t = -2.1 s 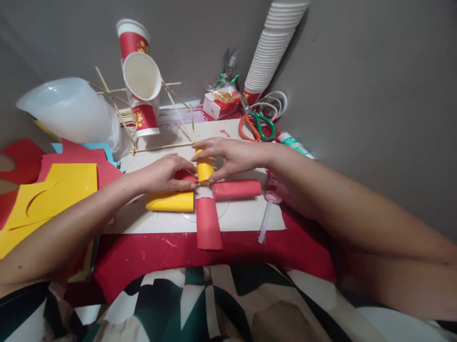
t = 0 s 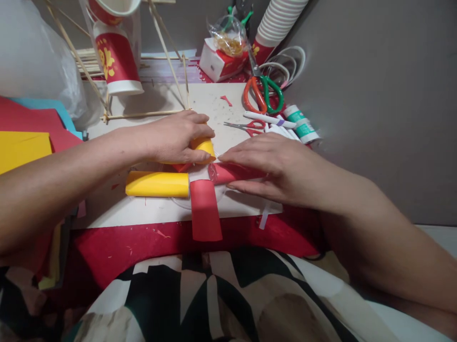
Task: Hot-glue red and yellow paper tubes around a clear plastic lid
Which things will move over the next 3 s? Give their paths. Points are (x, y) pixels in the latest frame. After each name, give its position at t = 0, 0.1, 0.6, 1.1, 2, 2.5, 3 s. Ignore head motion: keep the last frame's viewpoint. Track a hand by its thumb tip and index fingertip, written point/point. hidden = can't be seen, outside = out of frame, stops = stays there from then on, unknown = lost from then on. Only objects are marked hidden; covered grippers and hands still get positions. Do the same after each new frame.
right hand: (227, 183)/(218, 170) (223, 183)/(212, 174) (217, 181)/(206, 173) (217, 181)/(212, 169) (216, 178)/(209, 167) (215, 180)/(206, 167) (214, 177)/(203, 163)

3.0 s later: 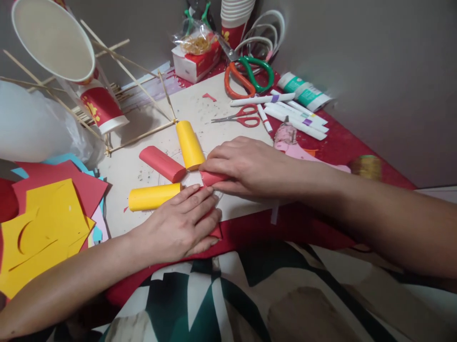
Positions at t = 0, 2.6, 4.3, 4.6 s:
left hand: (219, 239)/(220, 213) (177, 209)/(171, 184) (190, 243)/(198, 213) (193, 181)/(202, 160)
right hand: (209, 184)/(196, 172) (230, 204)/(220, 216) (228, 191)/(228, 202) (216, 184)/(211, 172)

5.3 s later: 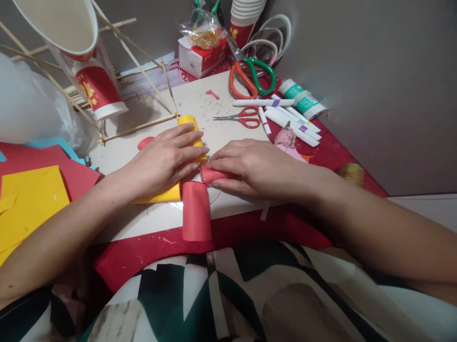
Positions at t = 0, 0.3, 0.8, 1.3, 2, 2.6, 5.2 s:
clear plastic lid with red and yellow paper tubes: (193, 178) (194, 177) (191, 179) (191, 179) (189, 178) (192, 169) (209, 201)
left hand: (200, 166)/(209, 155) (200, 166)/(208, 147) (136, 153)/(133, 134) (92, 184)/(94, 183) (142, 212)/(146, 200) (167, 186)/(169, 183) (176, 224)/(184, 205)
right hand: (211, 182)/(205, 173) (212, 185)/(205, 172) (258, 128)/(249, 142) (257, 114)/(263, 134) (213, 161)/(214, 162) (215, 154)/(214, 158) unknown

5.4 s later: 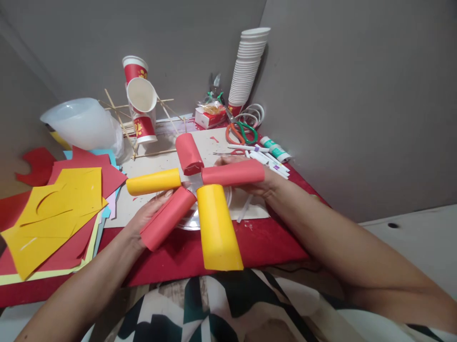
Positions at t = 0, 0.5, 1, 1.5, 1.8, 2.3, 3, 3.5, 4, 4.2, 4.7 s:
clear plastic lid with red and yellow paper tubes: (191, 181) (182, 174) (188, 177) (189, 179) (196, 190) (211, 202) (213, 201) (212, 200) (215, 202) (216, 203) (209, 198)
left hand: (176, 193)/(181, 188) (171, 186)/(174, 181) (176, 191)/(177, 185) (176, 191)/(178, 185) (181, 197)/(182, 189) (193, 205)/(194, 201) (195, 205)/(196, 194) (196, 202)/(194, 189) (201, 204)/(200, 189) (200, 205)/(200, 193) (192, 203)/(192, 191)
right hand: (222, 151)/(222, 166) (228, 171)/(222, 132) (227, 167)/(220, 146) (237, 162)/(224, 151) (241, 140)/(224, 148) (223, 170)/(212, 172) (219, 174)/(213, 171) (219, 174)/(211, 174) (211, 187)/(208, 185) (211, 188)/(208, 187) (214, 168)/(208, 179)

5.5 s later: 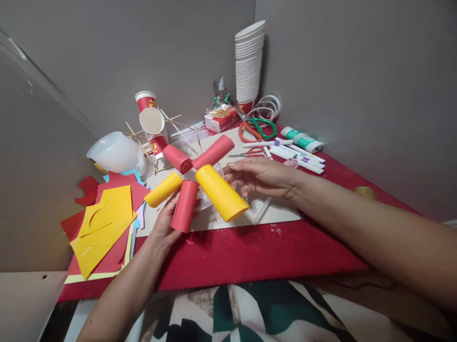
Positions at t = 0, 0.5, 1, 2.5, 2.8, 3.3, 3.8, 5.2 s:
clear plastic lid with red and yellow paper tubes: (191, 176) (197, 170) (205, 164) (205, 177) (194, 173) (197, 176) (207, 180) (199, 190)
left hand: (184, 192)/(187, 187) (188, 193)/(196, 189) (159, 188)/(162, 192) (186, 186)/(203, 185) (182, 183)/(194, 177) (187, 187)/(197, 182) (195, 189)/(203, 185) unknown
right hand: (223, 170)/(221, 174) (222, 175)/(224, 176) (227, 171)/(231, 170) unknown

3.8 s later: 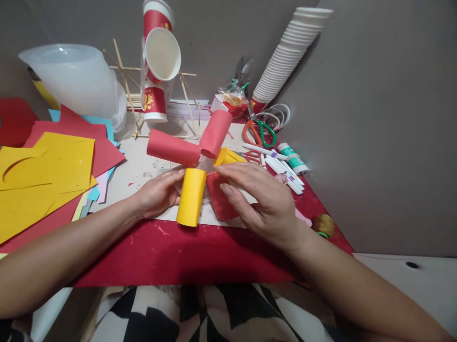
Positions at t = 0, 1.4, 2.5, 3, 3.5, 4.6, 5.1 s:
clear plastic lid with red and yellow paper tubes: (206, 165) (194, 174) (191, 170) (180, 151) (187, 149) (188, 151) (183, 148)
right hand: (224, 187)/(207, 175) (192, 180)/(194, 184) (190, 181)/(189, 175) (188, 182)/(188, 160) (171, 190)/(188, 145) (177, 186)/(181, 155) (171, 195)/(180, 149)

